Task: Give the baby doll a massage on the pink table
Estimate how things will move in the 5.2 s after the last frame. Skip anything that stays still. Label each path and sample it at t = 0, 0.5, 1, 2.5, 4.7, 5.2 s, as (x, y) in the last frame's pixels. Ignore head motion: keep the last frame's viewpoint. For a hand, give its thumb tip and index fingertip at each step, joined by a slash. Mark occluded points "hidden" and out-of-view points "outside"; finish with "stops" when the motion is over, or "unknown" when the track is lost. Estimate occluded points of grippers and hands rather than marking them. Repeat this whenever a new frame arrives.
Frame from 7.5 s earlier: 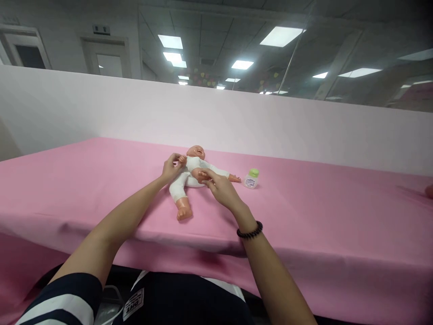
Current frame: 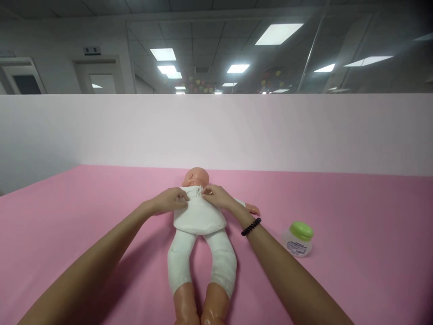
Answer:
left hand: (187, 202)/(188, 201) (191, 193)/(190, 197) (192, 196)/(193, 198) unknown

